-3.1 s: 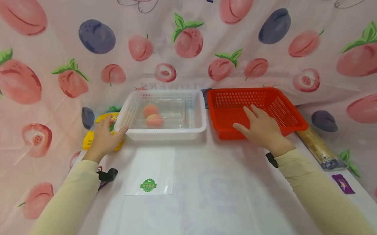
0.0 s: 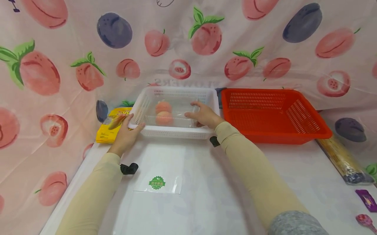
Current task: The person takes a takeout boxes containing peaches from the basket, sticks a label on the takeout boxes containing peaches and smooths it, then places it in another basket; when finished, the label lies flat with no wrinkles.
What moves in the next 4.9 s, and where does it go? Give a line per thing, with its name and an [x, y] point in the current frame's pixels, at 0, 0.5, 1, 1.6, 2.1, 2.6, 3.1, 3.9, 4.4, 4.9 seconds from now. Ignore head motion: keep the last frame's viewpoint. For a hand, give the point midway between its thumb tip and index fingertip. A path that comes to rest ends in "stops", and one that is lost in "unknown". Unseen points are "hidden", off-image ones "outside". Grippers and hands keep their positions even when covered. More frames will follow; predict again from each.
clear plastic takeout box with peaches: [172, 110] [177, 108] [187, 97] [209, 102] [232, 122] [243, 153] [252, 167] [257, 162] stops
right hand: [189, 110] [194, 103] [209, 93] [238, 101] [268, 122] [281, 150] [286, 165] [290, 162] [291, 160] [293, 159]

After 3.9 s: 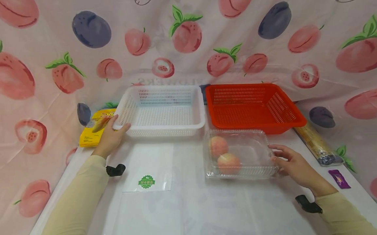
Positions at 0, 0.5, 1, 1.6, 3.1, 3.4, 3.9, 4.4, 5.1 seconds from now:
right hand: [270, 151] [271, 149] [272, 149] [271, 138] [167, 183] [166, 183] [167, 183] [167, 183] [168, 178]

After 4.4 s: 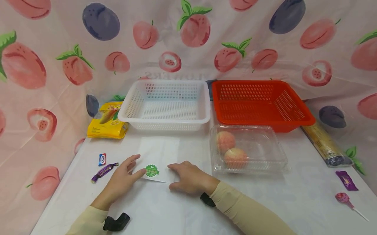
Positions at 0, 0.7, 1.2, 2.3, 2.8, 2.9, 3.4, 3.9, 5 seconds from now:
round green label sticker: [151, 171] [156, 172] [163, 160] [171, 158] [173, 160] [174, 159] [188, 160] [214, 153] [249, 138]
white label backing sheet: [157, 159] [157, 158] [158, 146] [164, 146] [165, 149] [166, 150] [171, 156] [171, 158] [173, 158]
left hand: [145, 162] [151, 162] [155, 153] [164, 150] [166, 154] [165, 155] [163, 163] [165, 165] [166, 165]
right hand: [170, 176] [171, 172] [172, 159] [175, 159] [177, 160] [178, 160] [191, 161] [219, 154] [253, 139]

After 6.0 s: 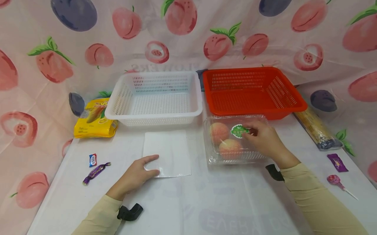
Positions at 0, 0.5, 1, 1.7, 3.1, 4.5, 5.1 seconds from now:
right hand: [243, 130] [243, 132] [242, 131] [237, 133] [254, 131] [271, 132] [269, 134]

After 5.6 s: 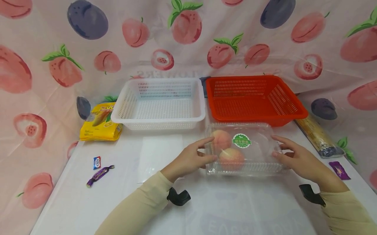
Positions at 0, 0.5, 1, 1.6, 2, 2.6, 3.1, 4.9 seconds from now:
clear plastic takeout box with peaches: [243, 149] [248, 141] [256, 117] [267, 95] [268, 88] [263, 90] [257, 95] [251, 100]
round green label sticker: [242, 141] [246, 133] [254, 110] [267, 87] [267, 81] [260, 84] [255, 89] [249, 94]
left hand: [217, 147] [218, 142] [224, 118] [229, 114] [220, 116] [220, 116] [222, 112] [225, 110]
right hand: [272, 144] [280, 140] [293, 116] [304, 95] [302, 84] [292, 81] [283, 87] [275, 96]

